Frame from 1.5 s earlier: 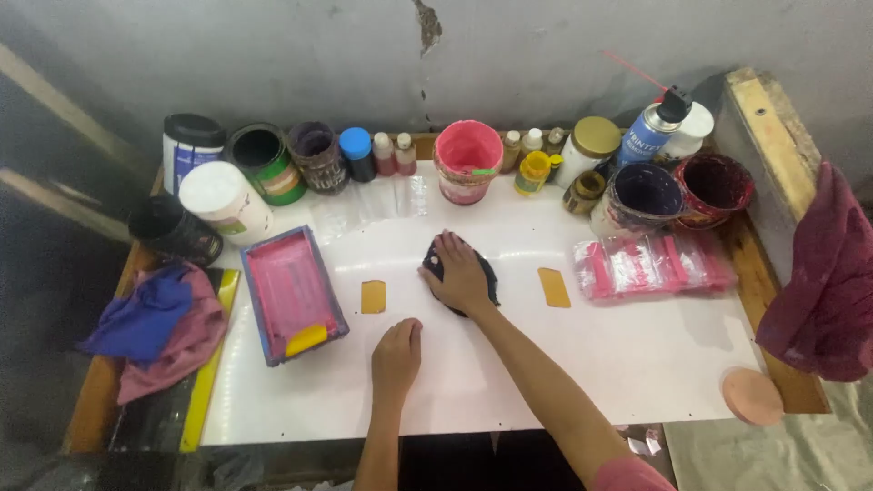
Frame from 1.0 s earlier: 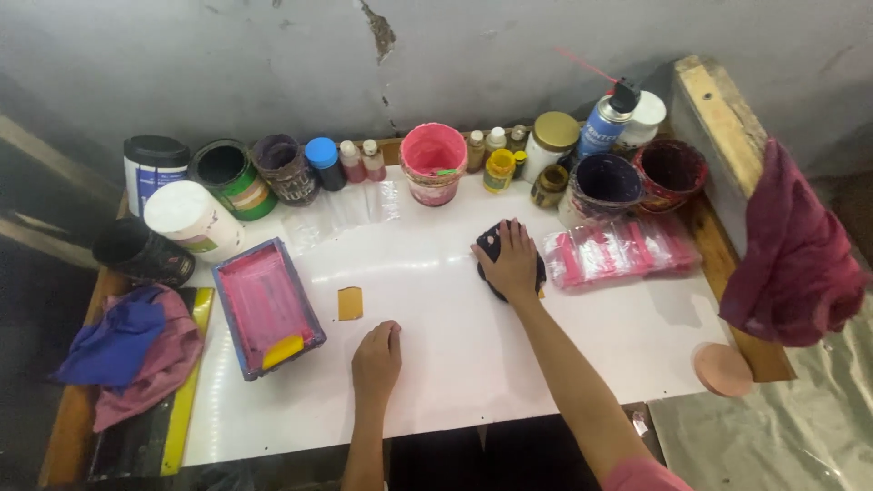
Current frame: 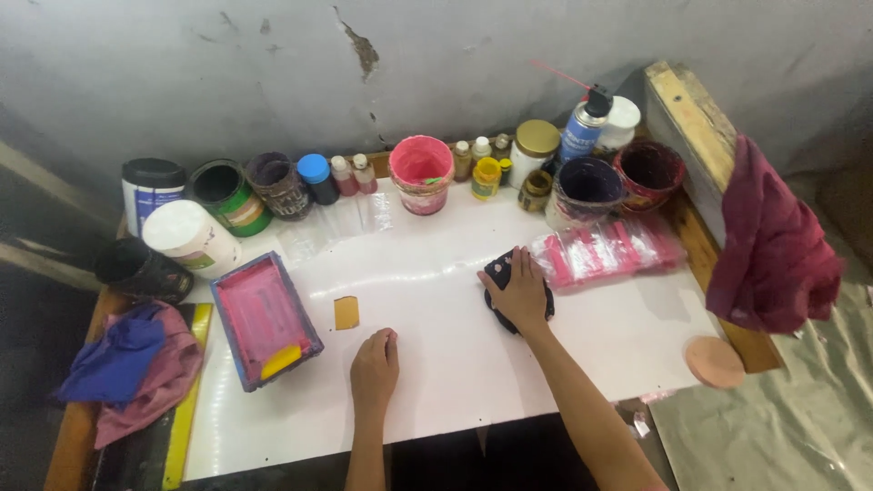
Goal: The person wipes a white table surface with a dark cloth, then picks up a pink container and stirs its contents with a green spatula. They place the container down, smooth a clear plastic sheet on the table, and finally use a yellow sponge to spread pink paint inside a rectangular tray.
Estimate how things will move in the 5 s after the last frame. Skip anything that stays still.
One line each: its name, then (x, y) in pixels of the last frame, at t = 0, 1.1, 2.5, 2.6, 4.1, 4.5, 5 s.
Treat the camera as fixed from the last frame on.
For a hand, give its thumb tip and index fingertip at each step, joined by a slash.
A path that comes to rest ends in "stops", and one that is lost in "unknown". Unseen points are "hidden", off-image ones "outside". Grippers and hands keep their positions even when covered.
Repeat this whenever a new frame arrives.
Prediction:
black floral cloth: (518, 291) (371, 272) (490, 341) (512, 334) (493, 287) (474, 239) (441, 305)
left hand: (392, 339)/(391, 333) (391, 333)/(389, 335) (448, 308)/(445, 303) (469, 317)/(463, 308) (462, 318)/(459, 309) (453, 313)/(455, 304) (415, 307)/(416, 301)
right hand: (482, 273)/(519, 249) (338, 265)/(332, 254) (451, 325)/(452, 309) (480, 318)/(495, 293) (464, 268)/(472, 248) (445, 218)/(459, 201) (406, 305)/(404, 278)

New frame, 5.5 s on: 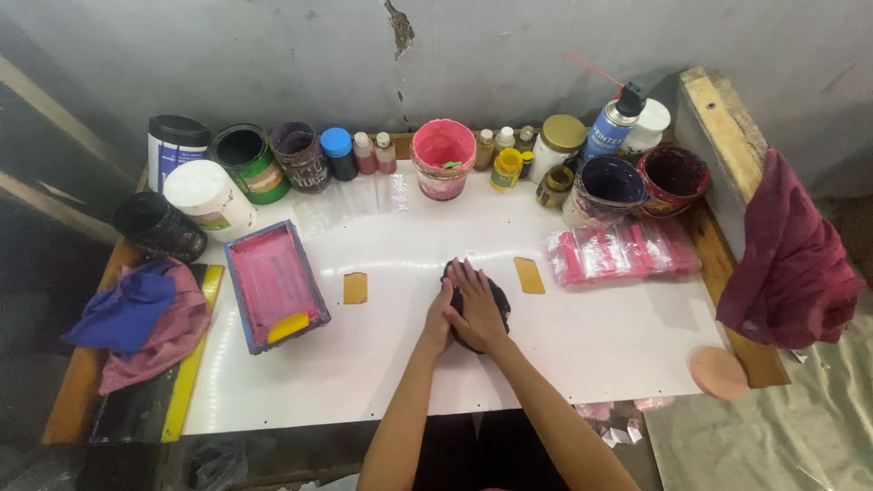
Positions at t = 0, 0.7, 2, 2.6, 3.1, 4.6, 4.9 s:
black floral cloth: (476, 306) (464, 305) (472, 322) (479, 326) (475, 327) (493, 327) (581, 336)
left hand: (449, 271)/(466, 271) (432, 272)/(454, 271) (447, 281)/(459, 290) (469, 290)/(469, 308) (461, 285)/(465, 304) (427, 284)/(437, 285) (422, 272)/(433, 277)
right hand: (440, 307)/(447, 266) (460, 299)/(450, 278) (431, 312)/(456, 260) (438, 329)/(467, 278) (446, 316)/(481, 267) (470, 346)/(466, 317) (558, 339)/(561, 314)

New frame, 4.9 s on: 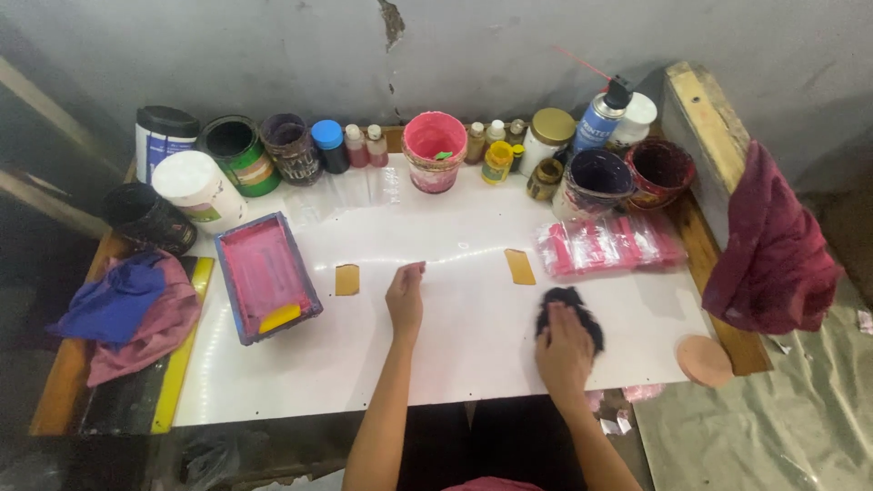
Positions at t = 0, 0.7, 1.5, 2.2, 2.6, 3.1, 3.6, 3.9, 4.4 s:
pink paint container: (434, 151) (434, 151) (437, 148) (456, 223) (480, 280) (475, 279) (477, 286) (470, 282) (475, 287)
green-handled spatula: (441, 155) (441, 155) (442, 157) (462, 244) (483, 323) (495, 314) (483, 330) (500, 303) (483, 323)
left hand: (413, 261)/(423, 266) (394, 201)/(371, 190) (463, 173)/(414, 146) (484, 245)/(436, 208) (492, 298)/(465, 254) (494, 316)/(442, 252) (489, 314)/(452, 261) (499, 310)/(446, 241) (504, 296)/(466, 242)
right hand: (546, 327)/(550, 302) (477, 300)/(478, 277) (479, 300)/(479, 276) (498, 300)/(503, 280) (480, 360)/(492, 333) (509, 338)/(505, 321) (486, 348)/(486, 337) (505, 325)/(506, 312) (496, 342)/(496, 335)

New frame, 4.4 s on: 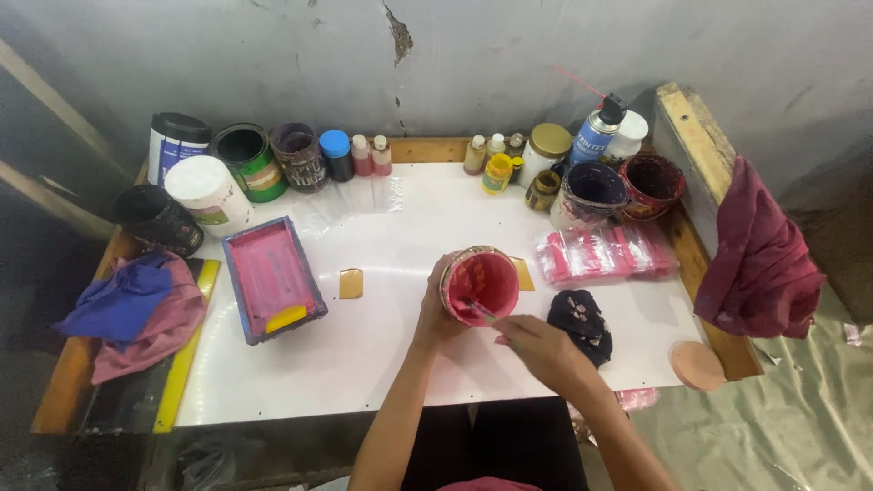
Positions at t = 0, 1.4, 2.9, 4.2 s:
pink paint container: (477, 285) (473, 281) (449, 262) (474, 279)
green-handled spatula: (488, 315) (512, 303) (502, 281) (519, 294)
left hand: (506, 292)/(470, 241) (484, 300)/(450, 256) (478, 282)/(426, 243) (496, 311)/(450, 260)
right hand: (501, 334)/(500, 327) (542, 302)/(528, 304) (553, 317)/(541, 304) (536, 293)/(532, 298)

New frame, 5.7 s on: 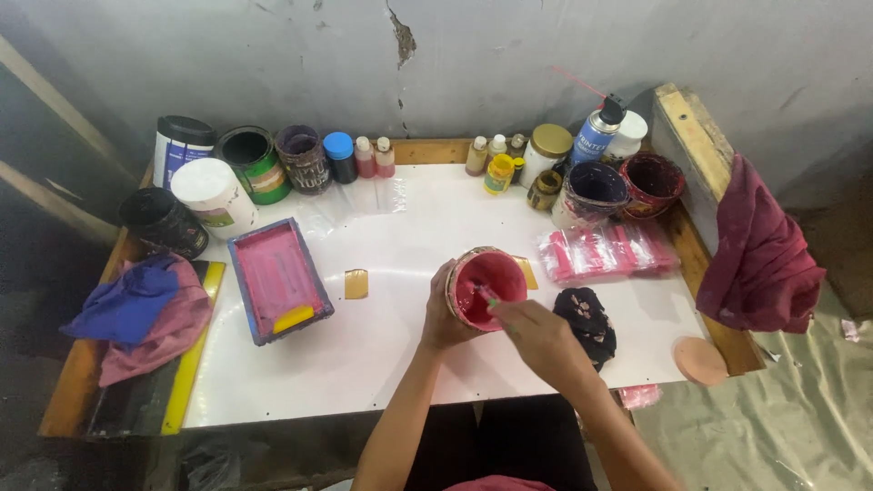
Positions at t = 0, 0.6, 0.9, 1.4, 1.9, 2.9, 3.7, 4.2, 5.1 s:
pink paint container: (486, 289) (479, 279) (483, 282) (478, 275) (479, 277) (477, 280) (474, 276) (472, 274) (451, 265)
green-handled spatula: (491, 299) (496, 307) (501, 297) (492, 300) (496, 301) (506, 303) (504, 307) (501, 300) (514, 278)
left hand: (505, 324)/(463, 270) (498, 309)/(453, 263) (502, 312)/(459, 264) (500, 306)/(452, 261) (499, 306)/(454, 260) (492, 297)/(453, 261) (493, 290)/(450, 260) (490, 290)/(449, 259) (485, 286)/(431, 242)
right hand: (499, 318)/(494, 317) (512, 321)/(507, 316) (508, 318)/(503, 311) (505, 319)/(502, 318) (512, 317)/(510, 314) (525, 302)/(519, 301) (532, 309)/(518, 305) (540, 312)/(524, 307) (570, 305)/(553, 298)

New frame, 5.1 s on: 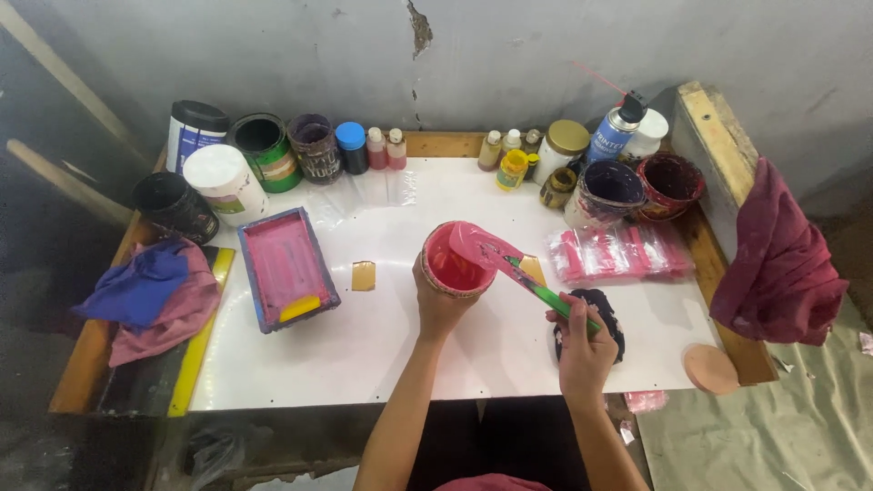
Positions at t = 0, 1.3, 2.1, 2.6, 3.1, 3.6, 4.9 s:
pink paint container: (458, 261) (483, 277) (482, 275) (463, 264) (463, 263) (463, 263) (485, 280)
green-handled spatula: (522, 277) (514, 293) (506, 297) (516, 289) (525, 284) (525, 287) (503, 311)
left hand: (492, 284)/(439, 236) (499, 302)/(463, 257) (505, 294)/(465, 257) (494, 285)/(444, 240) (492, 287)/(440, 242) (491, 286)/(437, 241) (499, 297)/(459, 260)
right hand: (579, 307)/(561, 298) (517, 315)/(517, 305) (544, 309)/(529, 305) (568, 311)/(552, 306) (577, 323)/(564, 311) (572, 325)/(561, 312) (513, 323)/(509, 318)

